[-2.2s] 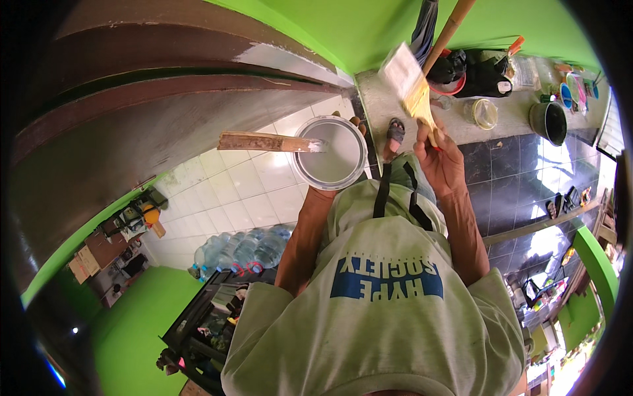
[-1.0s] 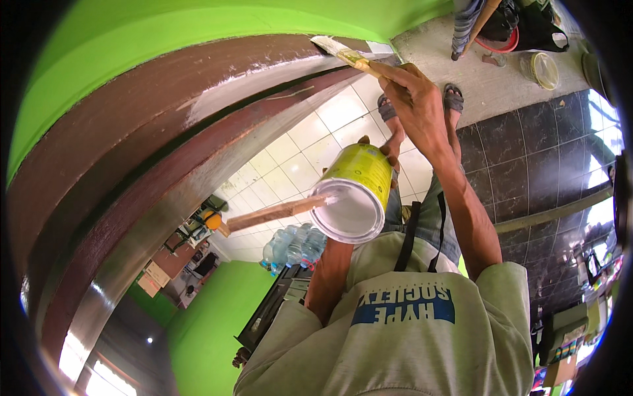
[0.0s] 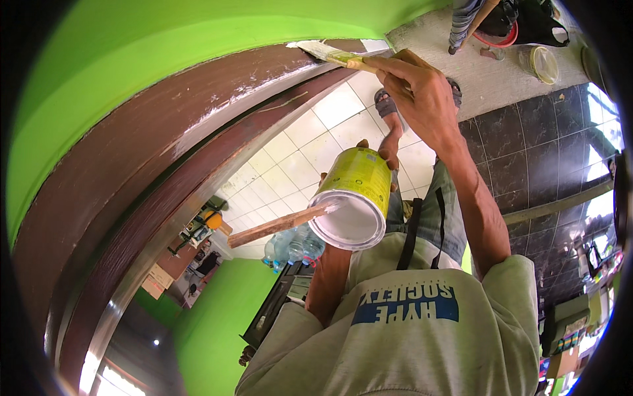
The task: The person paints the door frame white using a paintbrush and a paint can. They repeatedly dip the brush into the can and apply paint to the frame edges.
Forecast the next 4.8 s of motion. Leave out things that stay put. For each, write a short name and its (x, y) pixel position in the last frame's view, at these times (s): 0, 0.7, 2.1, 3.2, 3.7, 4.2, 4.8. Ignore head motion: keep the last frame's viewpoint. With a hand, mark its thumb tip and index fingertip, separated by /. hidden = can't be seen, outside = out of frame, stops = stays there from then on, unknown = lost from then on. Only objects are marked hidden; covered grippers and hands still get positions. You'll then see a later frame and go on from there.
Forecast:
yellow-handled paintbrush: (345, 59) (354, 57) (386, 61) (365, 56) (364, 55) (369, 55) (372, 54)
left hand: (321, 167)/(365, 142) (333, 167)/(371, 145) (330, 168)/(371, 143) (327, 169)/(368, 145) (330, 166)/(369, 144) (332, 161)/(369, 144) (333, 167)/(367, 147)
right hand: (385, 74)/(372, 59) (391, 71)/(378, 55) (411, 79)/(404, 61) (391, 72)/(376, 56) (392, 69)/(379, 53) (394, 69)/(384, 54) (396, 65)/(386, 50)

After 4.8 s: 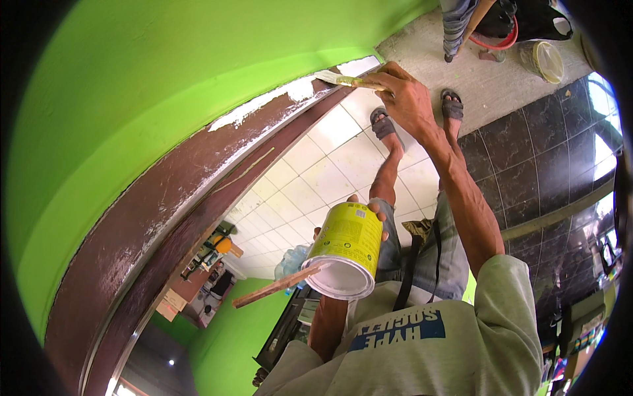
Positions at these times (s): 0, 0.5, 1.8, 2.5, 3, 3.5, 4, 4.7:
yellow-handled paintbrush: (351, 82) (356, 79) (357, 76) (352, 82) (364, 76) (371, 83) (367, 78) (363, 75)
right hand: (380, 92)/(367, 76) (385, 87)/(373, 72) (381, 82)/(369, 70) (383, 90)/(369, 75) (391, 91)/(380, 76) (393, 93)/(387, 78) (390, 89)/(382, 80) (391, 76)/(379, 68)

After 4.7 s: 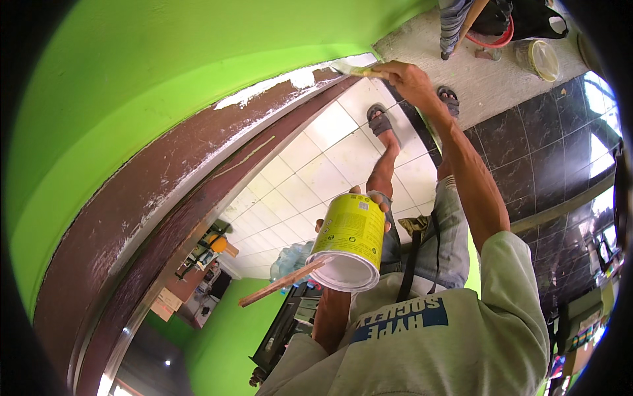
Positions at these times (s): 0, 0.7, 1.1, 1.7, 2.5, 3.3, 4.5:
yellow paint can with wooden stir stick: (348, 242) (347, 246) (348, 247) (343, 253) (343, 257) (342, 252) (344, 248)
yellow-handled paintbrush: (362, 71) (348, 83) (340, 92) (345, 99) (363, 102) (362, 83) (360, 80)
left hand: (312, 218)/(357, 185) (310, 224)/(355, 190) (312, 225)/(354, 190) (311, 233)/(349, 201) (310, 236)/(347, 205) (310, 229)/(349, 199) (309, 230)/(349, 197)
right hand: (389, 72)/(378, 64) (384, 91)/(366, 82) (381, 106)/(362, 92) (367, 129)/(362, 111) (391, 114)/(376, 100) (393, 90)/(376, 78) (390, 84)/(375, 75)

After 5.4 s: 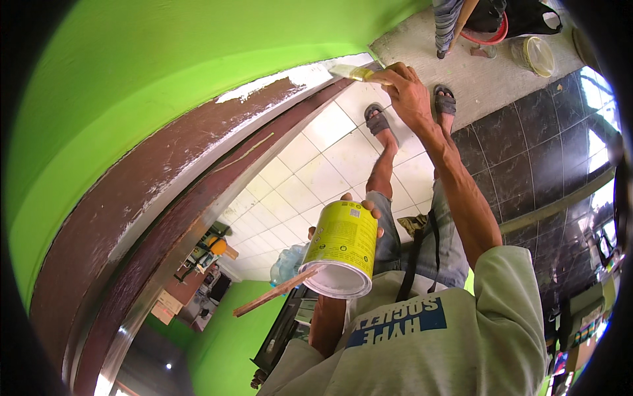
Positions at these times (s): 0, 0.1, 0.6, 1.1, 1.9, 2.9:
yellow paint can with wooden stir stick: (341, 248) (341, 249) (339, 257) (333, 275) (327, 284) (315, 279)
yellow-handled paintbrush: (360, 73) (353, 74) (384, 87) (422, 128) (375, 90) (317, 100)
left hand: (308, 229)/(346, 194) (309, 229)/(346, 194) (301, 235)/(345, 197) (298, 253)/(342, 211) (290, 266)/(335, 223) (283, 255)/(325, 222)
right hand: (383, 88)/(371, 74) (381, 87)/(369, 74) (404, 103)/(400, 88) (439, 144)/(425, 128) (397, 100)/(384, 82) (338, 110)/(334, 93)

